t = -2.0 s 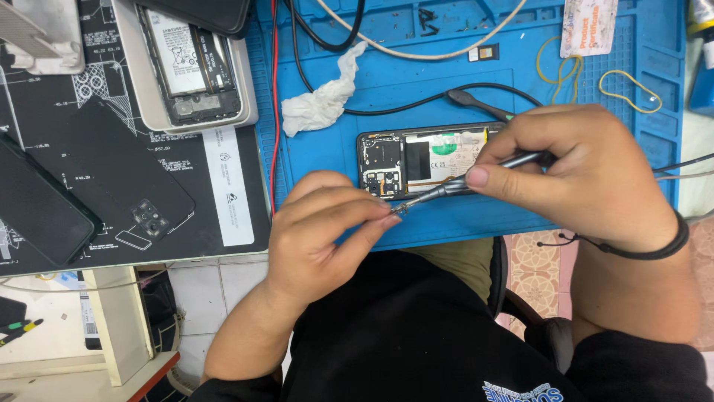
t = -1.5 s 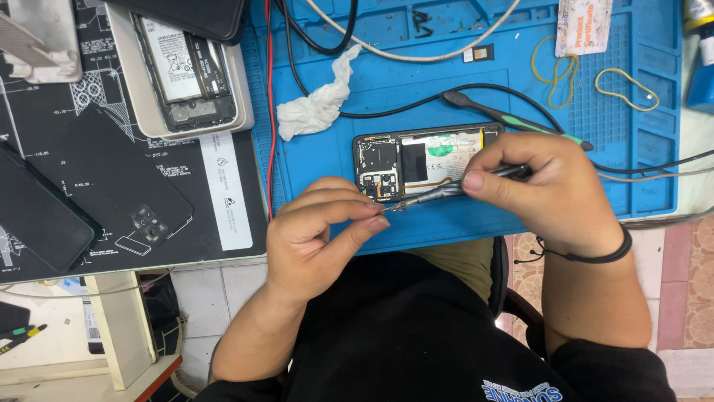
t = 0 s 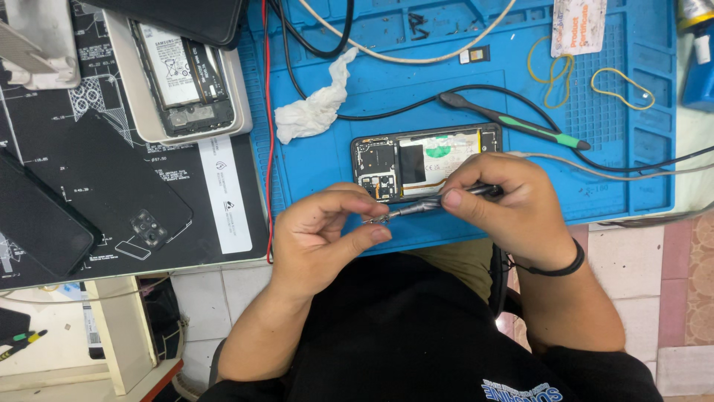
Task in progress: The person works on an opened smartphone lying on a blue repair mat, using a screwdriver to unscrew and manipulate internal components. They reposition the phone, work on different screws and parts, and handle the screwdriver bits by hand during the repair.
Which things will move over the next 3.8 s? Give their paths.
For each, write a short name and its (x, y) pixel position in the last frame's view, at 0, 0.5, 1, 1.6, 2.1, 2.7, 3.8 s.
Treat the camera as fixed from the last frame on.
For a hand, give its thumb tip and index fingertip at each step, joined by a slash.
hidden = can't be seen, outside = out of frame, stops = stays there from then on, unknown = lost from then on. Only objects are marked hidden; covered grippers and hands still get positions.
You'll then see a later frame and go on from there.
silver precision screwdriver: (436, 201) (442, 198) (448, 200) (450, 201) (405, 195) (375, 183) hidden
left hand: (380, 235)/(372, 209) (372, 229)/(340, 186) (376, 230)/(339, 167) (384, 223)/(369, 181) (381, 218)/(316, 131) (381, 214)/(318, 131) (371, 210)/(325, 127)
right hand: (447, 200)/(450, 195) (456, 196)/(460, 191) (457, 199)/(464, 190) (452, 207)/(474, 191) (424, 207)/(440, 197) (395, 217)/(401, 206) (413, 201)/(419, 191)

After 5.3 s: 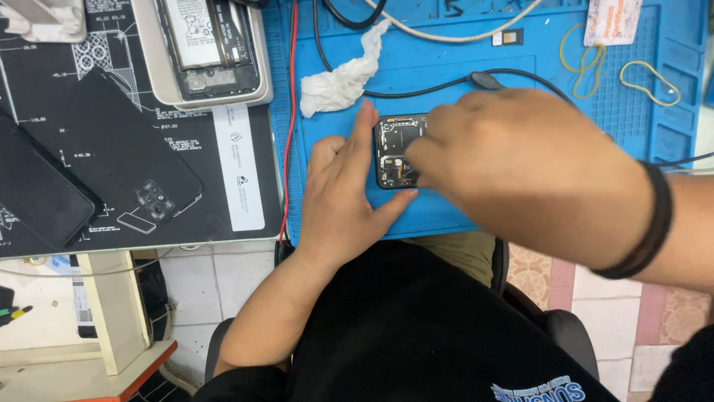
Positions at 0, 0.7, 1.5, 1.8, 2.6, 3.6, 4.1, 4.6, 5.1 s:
silver precision screwdriver: hidden (511, 178) (523, 182) (527, 189) (607, 131) (595, 115) (556, 128) (575, 120) (575, 119)
left hand: (411, 198)/(367, 102) (434, 213)/(435, 182) (444, 203)/(440, 192) (450, 212)/(443, 203) (501, 242)/(521, 170) (499, 243)/(524, 163) stops
right hand: (453, 182)/(444, 166) (525, 182)/(531, 163) (532, 186)/(539, 169) (536, 198)/(545, 179) (623, 137)/(637, 117) (590, 141)/(615, 96) (585, 134)/(631, 112) (570, 143)/(626, 114) (586, 124)/(604, 99)

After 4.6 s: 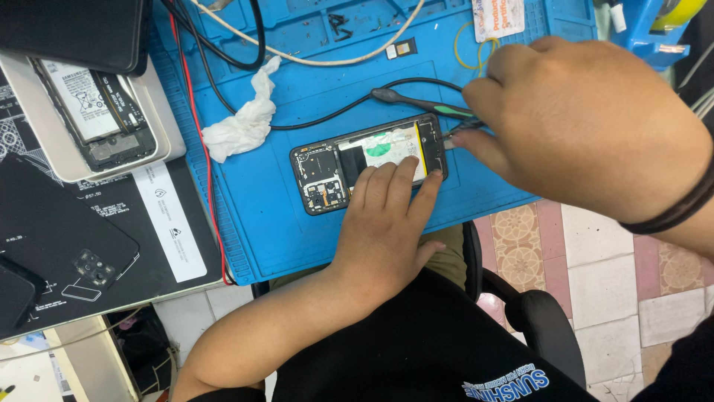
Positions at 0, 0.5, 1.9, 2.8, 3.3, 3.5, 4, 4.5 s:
silver precision screwdriver: (466, 126) (459, 129) (482, 177) (463, 184) (481, 182) (512, 150) (479, 144) (458, 147)
left hand: (439, 249)/(437, 172) (438, 250)/(437, 172) (395, 207)/(391, 197) (381, 218)/(390, 199) (401, 231)/(376, 178) (435, 243)/(417, 187) (435, 252)/(426, 177) (436, 253)/(426, 175)
right hand: (467, 148)/(510, 113) (469, 131)/(478, 107) (496, 192)/(511, 161) (474, 188)/(483, 176) (496, 189)/(508, 165) (520, 161)/(532, 135) (491, 153)/(503, 133) (481, 155)/(481, 134)

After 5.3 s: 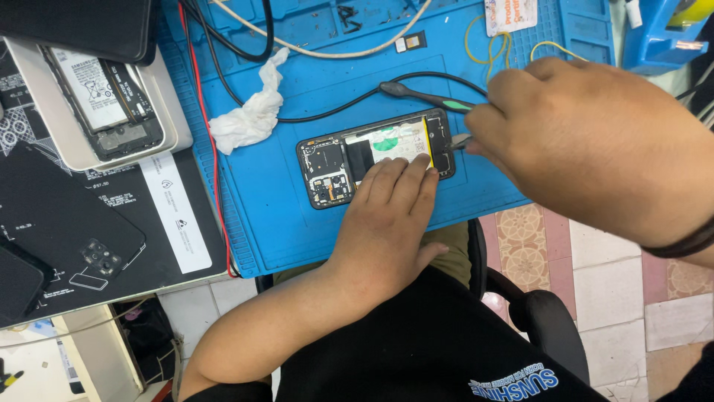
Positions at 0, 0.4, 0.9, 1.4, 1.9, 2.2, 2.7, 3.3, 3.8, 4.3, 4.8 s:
silver precision screwdriver: (463, 145) (461, 145) (453, 149) (483, 132) (498, 168) (493, 179) (475, 186) (470, 190) (466, 190) (460, 190) (477, 203)
left hand: (441, 255)/(432, 170) (441, 255)/(433, 170) (440, 255)/(431, 169) (444, 233)/(433, 174) (429, 198)/(418, 181) (422, 200)/(421, 184) (405, 199)/(401, 189) (399, 208)/(402, 192) (389, 205)/(392, 192) (382, 199)/(385, 186) (401, 223)/(395, 213)
right hand: (486, 158)/(508, 132) (500, 151)/(504, 129) (498, 148)/(516, 125) (499, 142)/(519, 116) (515, 169)/(522, 163) (500, 181)/(512, 176) (482, 187)/(492, 184) (476, 192)/(485, 186) (475, 190)/(479, 188) (469, 189)/(473, 188) (487, 202)/(494, 197)

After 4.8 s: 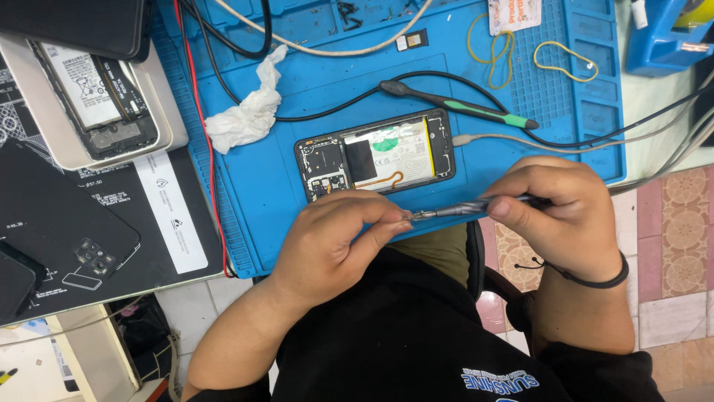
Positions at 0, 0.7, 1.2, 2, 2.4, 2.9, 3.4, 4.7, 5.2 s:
silver precision screwdriver: (477, 208) (490, 98) (476, 99) (474, 99) (469, 101) (448, 107) (448, 106) (441, 110) (456, 104)
left hand: (401, 227)/(395, 217) (446, 225)/(443, 153) (442, 236)/(435, 151) stops
right hand: (488, 206)/(495, 201) (505, 101)/(519, 81) (487, 108)/(497, 83) (487, 109)/(495, 83) (484, 110)/(491, 82) (470, 98)/(483, 86) (464, 105)/(482, 92) (454, 113)/(480, 70) (465, 107)/(487, 64)

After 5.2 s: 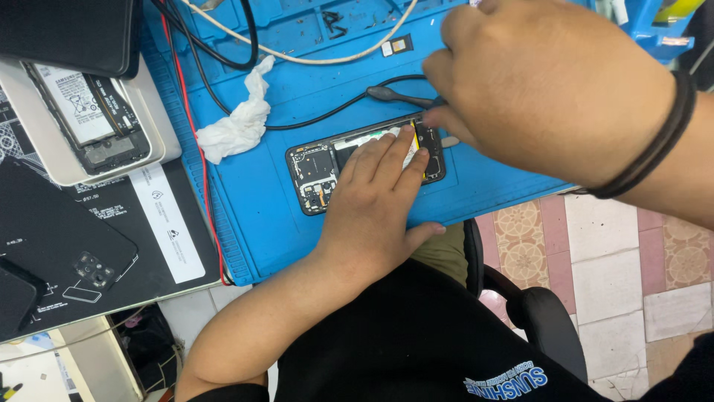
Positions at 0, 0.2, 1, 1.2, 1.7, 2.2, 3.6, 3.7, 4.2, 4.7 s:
silver precision screwdriver: (441, 107) (446, 104) (470, 93) (490, 128) (483, 166) (486, 181) (472, 195) (470, 198) (465, 202) (466, 202)
left hand: (438, 236)/(423, 151) (438, 236)/(423, 152) (436, 198)/(420, 152) (407, 181)/(396, 156) (417, 206)/(412, 180) (412, 214)/(415, 195) (382, 220)/(389, 203) (382, 225)/(390, 208) (379, 226)/(388, 209) (387, 229)/(387, 213)
right hand: (449, 110)/(469, 68) (451, 108)/(475, 76) (483, 113)/(496, 80) (496, 133)/(507, 111) (489, 172)/(497, 156) (490, 184)/(497, 172) (481, 196)/(488, 190) (481, 197)/(488, 191) (474, 201)/(480, 195) (474, 202)/(480, 194)

